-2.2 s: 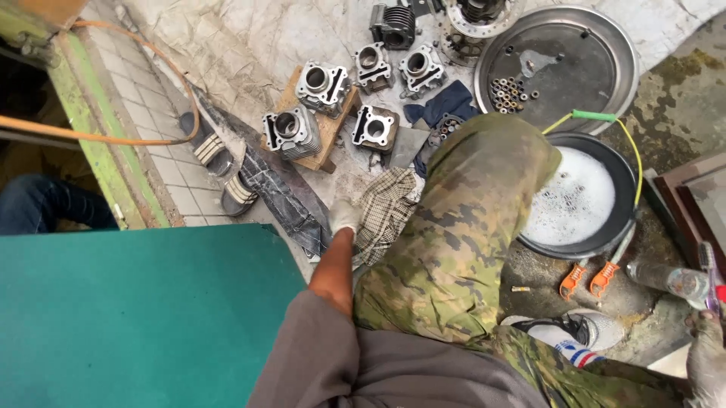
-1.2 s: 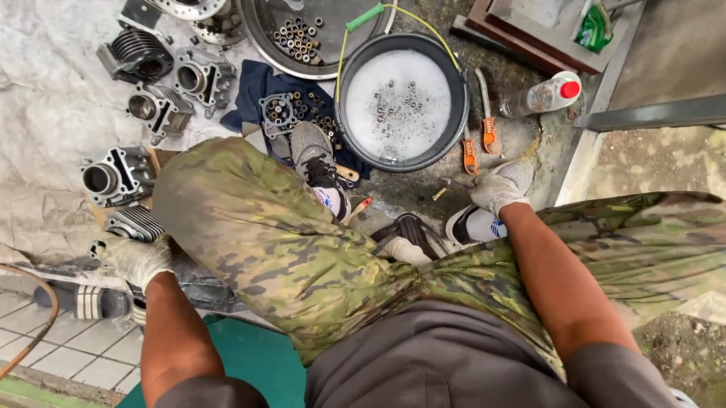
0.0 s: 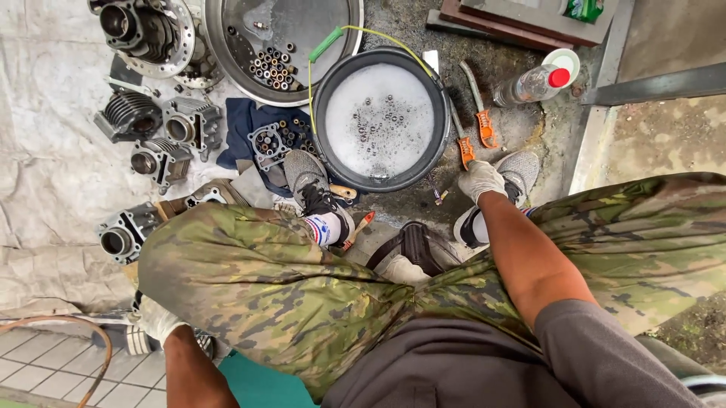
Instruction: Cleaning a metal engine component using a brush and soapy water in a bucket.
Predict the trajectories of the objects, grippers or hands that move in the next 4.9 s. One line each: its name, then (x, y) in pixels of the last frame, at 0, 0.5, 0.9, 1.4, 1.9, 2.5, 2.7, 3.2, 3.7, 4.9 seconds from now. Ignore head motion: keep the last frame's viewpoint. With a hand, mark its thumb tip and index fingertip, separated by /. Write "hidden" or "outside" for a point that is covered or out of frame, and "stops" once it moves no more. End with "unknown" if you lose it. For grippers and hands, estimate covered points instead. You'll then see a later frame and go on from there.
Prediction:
silver finned engine cylinder block: (138, 301) (124, 283) (45, 223) (357, 171) (357, 159) (358, 135) (359, 130) (368, 124) (371, 136) (366, 169)
wire brush with orange handle: (462, 136) (462, 136) (462, 136) (462, 136) (462, 136) (462, 136) (462, 136) (462, 136) (462, 136) (461, 112)
left hand: (166, 295)/(147, 280) (142, 284)/(75, 280) (61, 257)/outside (328, 201)/(313, 162) (331, 162)/(333, 156) (360, 130)/(336, 139) (372, 122)/(347, 131) (391, 120)/(354, 123) (374, 123)/(353, 134) (364, 172)/(352, 172)
right hand: (460, 170)/(467, 169) (464, 151)/(468, 148) (464, 96)/(462, 81) (399, 162)/(394, 137) (413, 143)/(414, 139) (462, 168)/(474, 146) (461, 165)/(470, 143) (459, 163)/(470, 144) (454, 151)/(461, 145) (456, 144)/(468, 138)

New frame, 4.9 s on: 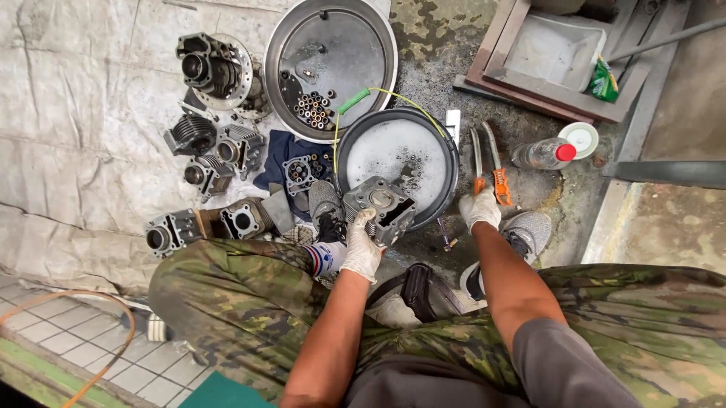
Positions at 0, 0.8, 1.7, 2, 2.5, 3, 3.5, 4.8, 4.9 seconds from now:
wire brush with orange handle: (478, 168) (417, 192) (439, 168) (426, 162) (413, 170) (397, 177) (406, 172) (402, 229) (408, 220)
right hand: (469, 196)/(482, 192) (407, 244)/(403, 215) (433, 197)/(442, 184) (417, 194)/(427, 181) (424, 198)/(429, 189) (403, 215)/(407, 197) (407, 209)/(410, 193) (405, 272)/(399, 238) (409, 269)/(405, 237)

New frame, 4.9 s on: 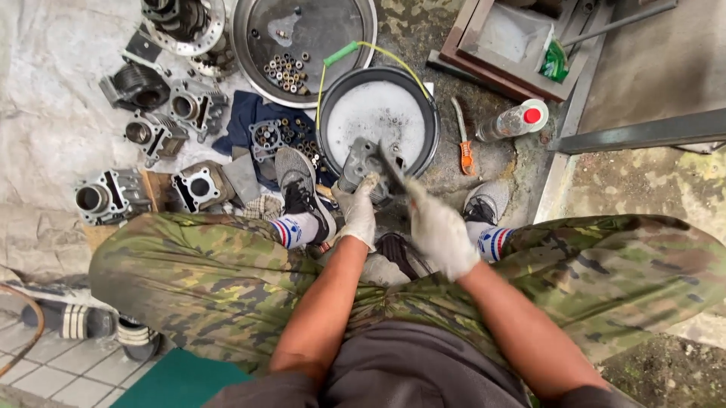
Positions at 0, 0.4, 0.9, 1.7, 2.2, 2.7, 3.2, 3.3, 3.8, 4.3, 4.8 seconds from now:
silver finned engine cylinder block: (370, 170) (367, 172) (363, 170) (353, 178) (351, 183) (350, 183) (353, 183) (352, 187) (351, 182) (356, 179) (356, 177)
wire brush with orange handle: (396, 177) (412, 158) (395, 192) (408, 181) (390, 157) (372, 175) (382, 142) (386, 153) (373, 141) (381, 165) (380, 144)
left hand: (371, 178)/(341, 180) (370, 176)/(344, 175) (363, 176)/(348, 178) (346, 178)/(338, 174) (347, 184)/(337, 183) (348, 181)/(333, 180) (347, 185)/(332, 182) (348, 190)/(331, 185) (350, 186)/(333, 183) stops
right hand: (410, 211)/(403, 182) (413, 186)/(412, 167) (412, 213)/(405, 198) (427, 206)/(420, 191) (406, 191)/(401, 166) (397, 212)/(382, 180) (395, 187)/(388, 153) (397, 194)/(392, 161) (390, 193)/(382, 155) (401, 204)/(391, 170) (391, 185)/(388, 167)

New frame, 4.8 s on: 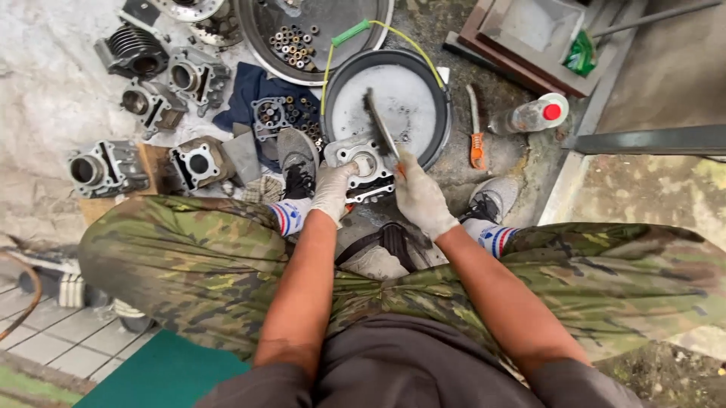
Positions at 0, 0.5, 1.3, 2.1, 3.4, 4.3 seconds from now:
wire brush with orange handle: (387, 136) (405, 156) (395, 147) (398, 137) (403, 119) (386, 161)
right hand: (396, 180)/(394, 161) (419, 172)/(411, 180) (402, 174)/(409, 174) (403, 167)/(408, 175) (408, 146)/(401, 153) (392, 179)/(400, 187)

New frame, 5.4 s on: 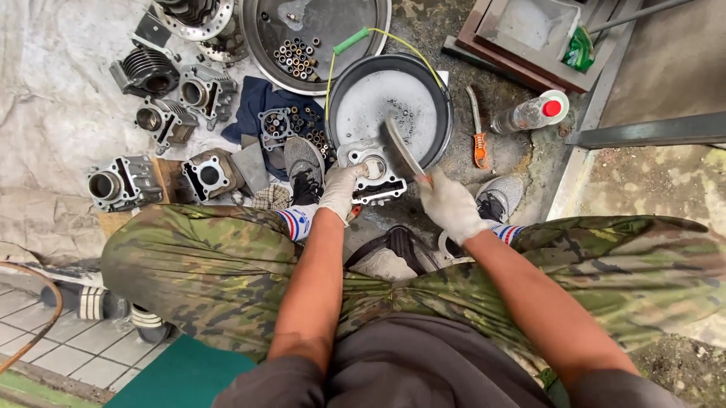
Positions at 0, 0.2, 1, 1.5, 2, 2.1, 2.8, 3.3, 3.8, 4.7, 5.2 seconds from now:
silver finned engine cylinder block: (371, 171) (369, 173) (376, 167) (385, 126) (375, 141) (369, 147) (378, 169) (364, 144) (380, 147) (387, 163) (373, 172)
wire brush with orange handle: (408, 159) (403, 154) (457, 113) (521, 103) (511, 90) (493, 94) (417, 144) (424, 150) (426, 130) (443, 121) (425, 144)
left hand: (365, 176)/(353, 170) (367, 177)/(353, 171) (379, 165)/(354, 151) (394, 130)/(368, 109) (375, 139)/(349, 129) (367, 145)/(344, 136) (388, 162)/(364, 156) (363, 155)/(337, 152) (385, 148)/(351, 133) (390, 159)/(367, 140) (384, 176)/(364, 156)
right hand: (411, 180)/(420, 189) (408, 174)/(416, 182) (471, 151)/(470, 150) (539, 141)/(541, 136) (523, 125)/(530, 121) (501, 131)/(509, 129) (419, 173)/(426, 174) (421, 188)/(432, 184) (426, 163)/(429, 162) (444, 151)/(449, 148) (436, 173)/(437, 168)

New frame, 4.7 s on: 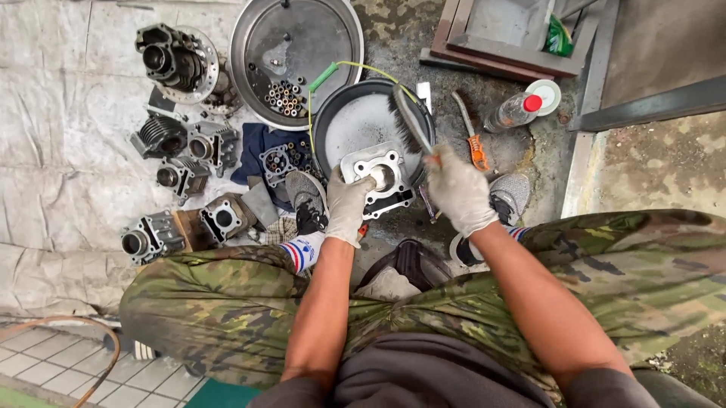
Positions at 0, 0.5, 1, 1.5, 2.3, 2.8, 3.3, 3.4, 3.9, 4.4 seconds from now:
silver finned engine cylinder block: (377, 181) (367, 192) (365, 187) (366, 188) (355, 195) (355, 193) (360, 191) stops
wire brush with orange handle: (419, 134) (408, 159) (408, 192) (400, 182) (397, 204) (407, 196) (387, 171) (394, 168) (376, 173) (379, 184)
left hand: (378, 177)/(355, 163) (377, 194)/(357, 177) (367, 187)/(347, 184) (364, 187)/(345, 182) (351, 196)/(341, 193) (356, 193)/(342, 191) stops
right hand: (424, 163)/(432, 159) (423, 185)/(425, 179) (419, 226)/(420, 199) (415, 217)/(405, 187) (430, 227)/(412, 201) (423, 213)/(418, 200) (398, 197)/(402, 194) (405, 189)/(401, 193) (400, 208)/(397, 187) (399, 217)/(396, 198)

